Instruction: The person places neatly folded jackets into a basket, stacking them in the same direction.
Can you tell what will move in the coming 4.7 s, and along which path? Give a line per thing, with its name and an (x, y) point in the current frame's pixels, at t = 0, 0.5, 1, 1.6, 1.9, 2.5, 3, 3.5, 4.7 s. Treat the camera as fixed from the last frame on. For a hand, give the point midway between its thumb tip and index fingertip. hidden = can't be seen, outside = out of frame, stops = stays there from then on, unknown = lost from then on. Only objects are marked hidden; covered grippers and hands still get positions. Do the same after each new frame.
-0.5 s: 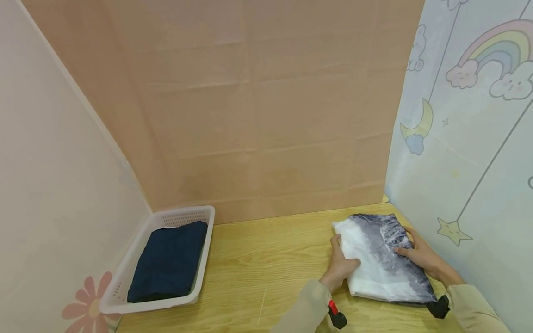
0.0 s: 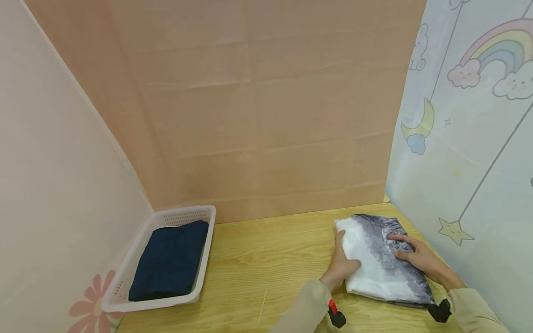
folded white and gray patterned jacket: (381, 258) (373, 255) (365, 252) (351, 252) (346, 250) (329, 248) (315, 248) (298, 246) (259, 242)
left hand: (359, 251) (354, 252) (347, 248) (332, 246) (327, 244) (310, 245) (295, 246) (278, 245) (241, 240)
right hand: (397, 248) (391, 245) (383, 240) (368, 240) (362, 236) (347, 233) (335, 236) (322, 236) (285, 230)

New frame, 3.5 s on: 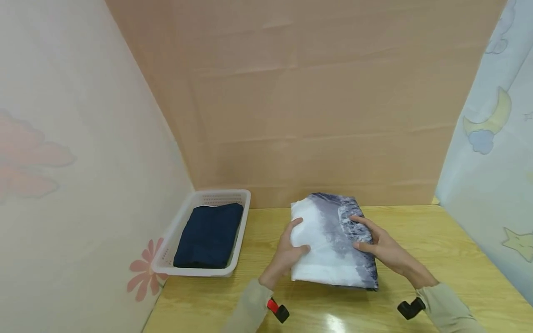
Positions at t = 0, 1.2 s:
folded white and gray patterned jacket: (331, 240) (292, 230)
left hand: (311, 235) (274, 226)
right hand: (358, 232) (319, 221)

